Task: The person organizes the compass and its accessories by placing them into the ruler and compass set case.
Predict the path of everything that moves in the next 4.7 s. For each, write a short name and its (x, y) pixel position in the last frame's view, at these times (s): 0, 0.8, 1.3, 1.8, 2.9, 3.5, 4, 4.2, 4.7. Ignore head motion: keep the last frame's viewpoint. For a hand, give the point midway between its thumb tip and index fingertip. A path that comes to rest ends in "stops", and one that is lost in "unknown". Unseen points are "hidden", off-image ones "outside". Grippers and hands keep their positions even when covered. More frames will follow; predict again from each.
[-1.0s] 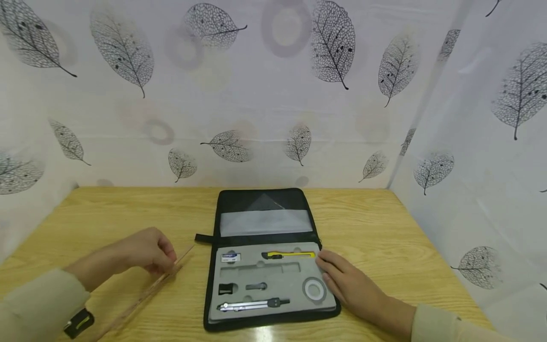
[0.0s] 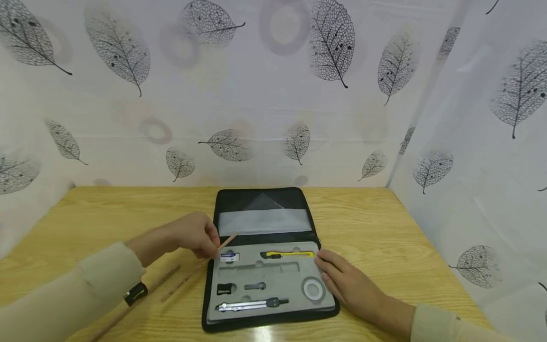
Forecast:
wooden pencil: (201, 266) (237, 272) (254, 272) (259, 267) stops
wooden pencil: (137, 302) (137, 302) (137, 302) (137, 302) (137, 302) (137, 302) (137, 302) (139, 297) (148, 296)
left hand: (217, 254) (252, 264) (269, 270) (264, 263) (203, 259) (147, 292) (147, 293) (150, 288) (157, 284)

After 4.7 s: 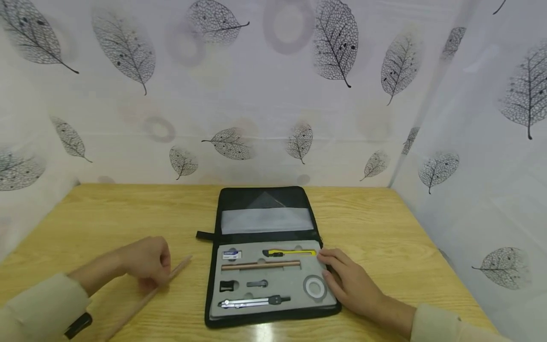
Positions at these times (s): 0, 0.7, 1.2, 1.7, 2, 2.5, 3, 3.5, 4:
wooden pencil: (152, 294) (182, 288) (212, 285) (228, 278) (243, 276) (257, 276) (261, 270) stops
left hand: (161, 282) (193, 278) (224, 276) (240, 270) (252, 270) (268, 272) (274, 269) (257, 258) (237, 235)

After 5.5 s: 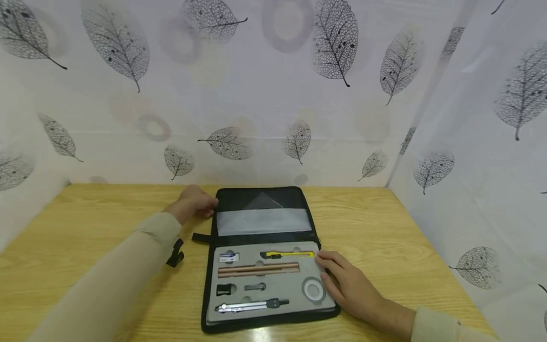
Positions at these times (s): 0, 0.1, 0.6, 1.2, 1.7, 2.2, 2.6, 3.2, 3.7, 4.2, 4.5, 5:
black zippered compass set case: (266, 259) (266, 259) (266, 256) (267, 256) (267, 262) (269, 276) (271, 279) stops
left hand: (213, 205) (213, 204) (213, 197) (209, 204) (205, 222) (201, 250) (203, 270) (207, 270) (214, 271) (215, 275) stops
right hand: (317, 268) (317, 268) (317, 268) (317, 268) (318, 267) (318, 267) (328, 273) (333, 254) (326, 243) (324, 240) (324, 240) (330, 247)

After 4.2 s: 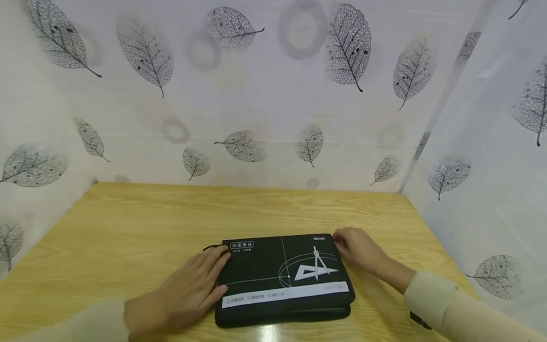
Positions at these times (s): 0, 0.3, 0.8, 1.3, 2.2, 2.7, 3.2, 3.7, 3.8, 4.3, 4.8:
left hand: (228, 271) (228, 272) (228, 274) (229, 274) (229, 270) (230, 274) (241, 281) (243, 285) (243, 285) (243, 283) (231, 280)
right hand: (335, 242) (335, 242) (341, 249) (342, 253) (343, 258) (339, 254) (339, 254) (341, 256) (341, 257) (342, 263) (347, 270)

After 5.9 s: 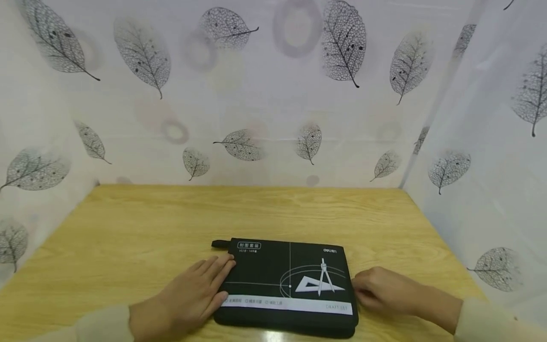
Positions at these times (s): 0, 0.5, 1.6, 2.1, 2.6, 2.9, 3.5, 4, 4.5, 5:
black zippered compass set case: (287, 285) (285, 268) (286, 268) (288, 265) (288, 268) (289, 270) (289, 270) (281, 259) (282, 253) (283, 253)
left hand: (231, 280) (232, 273) (233, 276) (230, 269) (236, 270) (236, 270) (237, 269) (242, 292) (256, 279) (262, 278)
right hand: (356, 296) (346, 264) (343, 308) (345, 288) (339, 282) (325, 300) (303, 325) (320, 299) (330, 271) (342, 288)

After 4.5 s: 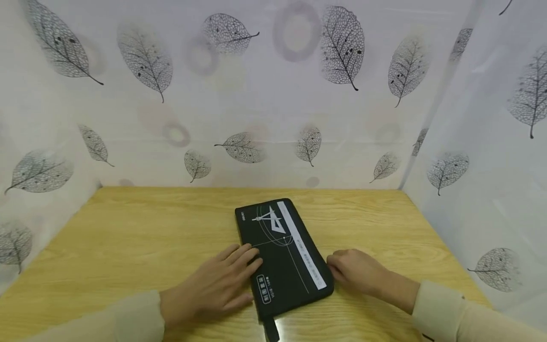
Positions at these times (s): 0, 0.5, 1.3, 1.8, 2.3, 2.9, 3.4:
left hand: (257, 279) (262, 278) (263, 278) (264, 278) (262, 276) (247, 254) (244, 255)
right hand: (330, 271) (341, 288) (326, 312) (298, 328) unknown

